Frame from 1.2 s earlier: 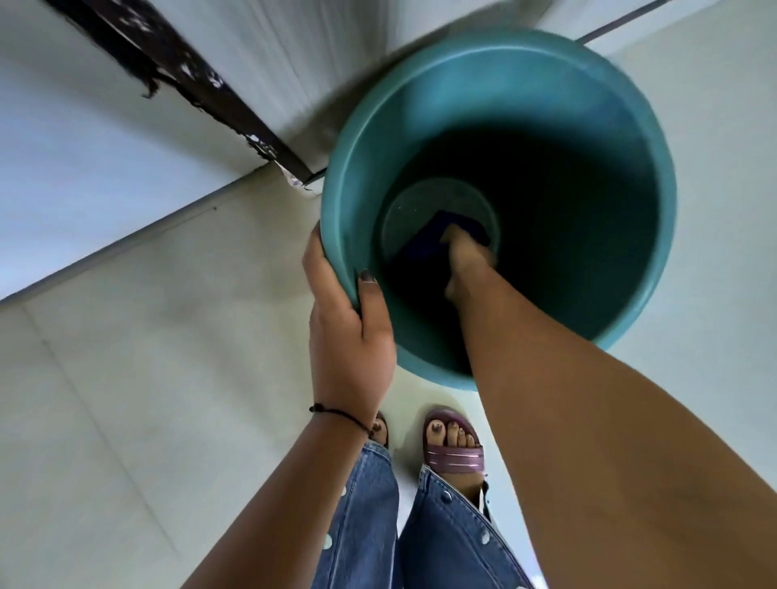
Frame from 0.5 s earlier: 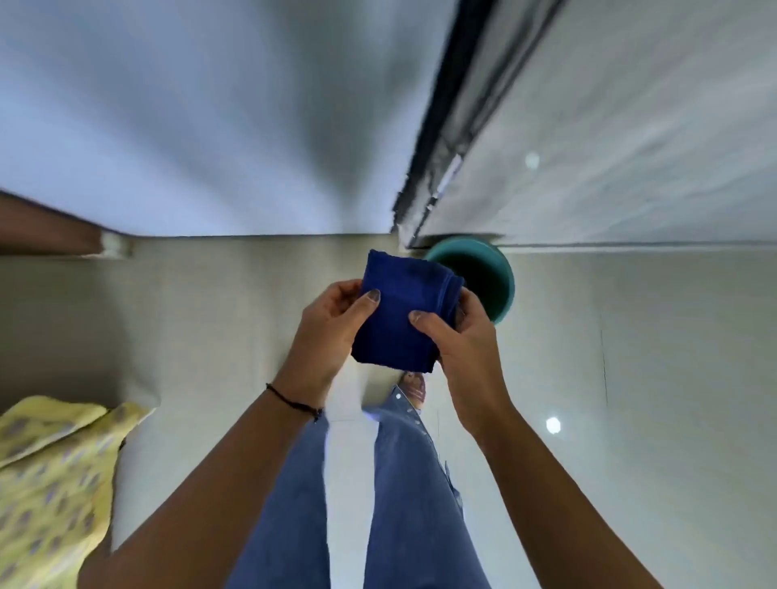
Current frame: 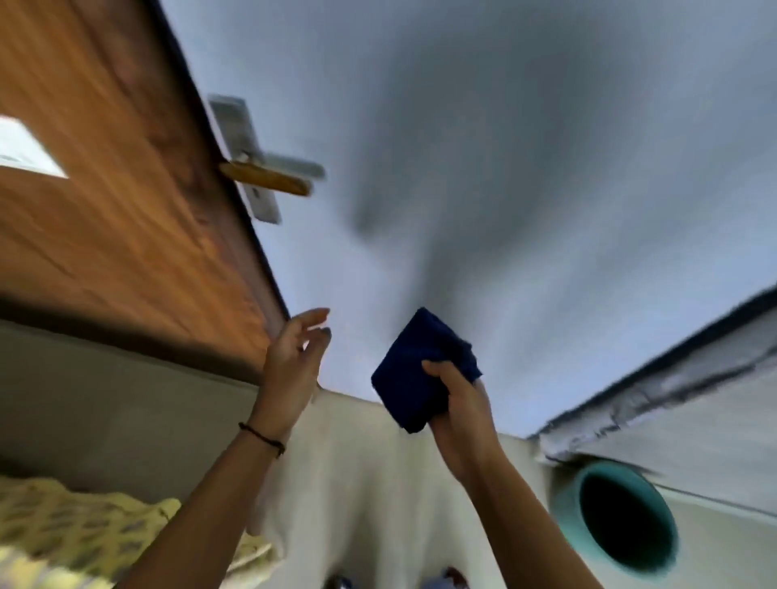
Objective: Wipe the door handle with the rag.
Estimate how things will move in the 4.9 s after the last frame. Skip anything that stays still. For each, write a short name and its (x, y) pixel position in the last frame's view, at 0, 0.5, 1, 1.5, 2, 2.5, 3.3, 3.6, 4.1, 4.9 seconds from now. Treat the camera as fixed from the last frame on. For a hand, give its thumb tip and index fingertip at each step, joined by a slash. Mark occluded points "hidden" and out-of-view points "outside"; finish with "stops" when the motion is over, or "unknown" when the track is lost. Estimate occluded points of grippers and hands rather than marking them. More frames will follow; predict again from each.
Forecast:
dark blue rag: (420, 368) (227, 133) (233, 160) (234, 170) (226, 170) (265, 182) (294, 200) (254, 188) (238, 189) (260, 215)
left hand: (327, 329)/(332, 308) (163, 133)/(103, 78) (163, 120)/(87, 46) (174, 134)/(103, 61) (176, 135)/(113, 67) (178, 138)/(119, 72) (173, 142)/(141, 84) (161, 139)/(145, 87) (162, 143)/(151, 92) (166, 143)/(151, 95)
right hand: (421, 373)/(420, 349) (235, 151)/(232, 113) (215, 178)/(226, 146) (224, 180)/(239, 151) (221, 176)/(234, 146) (269, 182)/(270, 153) (291, 191)/(306, 188) (261, 186)/(260, 173) (231, 191)/(256, 186) (250, 219)/(280, 211)

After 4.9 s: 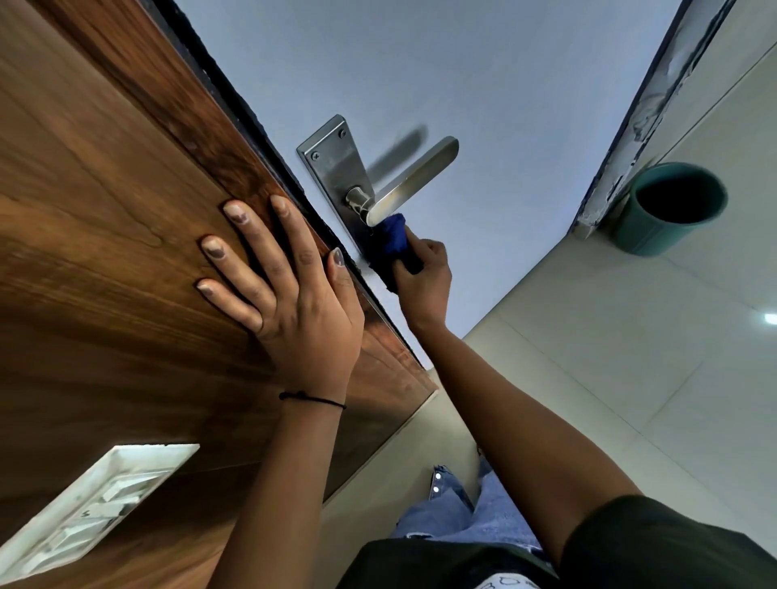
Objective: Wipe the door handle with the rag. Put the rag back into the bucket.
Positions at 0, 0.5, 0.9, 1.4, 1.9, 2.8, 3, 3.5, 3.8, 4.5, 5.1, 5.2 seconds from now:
dark blue rag: (391, 248) (397, 216) (425, 179) (437, 166) (469, 131) (479, 141) (460, 187) (362, 235) (453, 184) outside outside outside
left hand: (322, 250)/(265, 212) (322, 248)/(257, 206) (324, 248)/(252, 206) (323, 244)/(250, 208) (322, 243)/(251, 205) (317, 244)/(247, 205) (317, 244)/(247, 205) (325, 246)/(258, 197) (329, 251)/(265, 193) outside outside outside
right hand: (392, 260)/(400, 226) (398, 245)/(408, 190) (428, 205)/(432, 150) (442, 194)/(439, 145) (478, 152)/(479, 104) (478, 143)/(461, 136) (474, 194)/(481, 160) (371, 258)/(360, 213) (455, 209)/(454, 165) outside outside outside

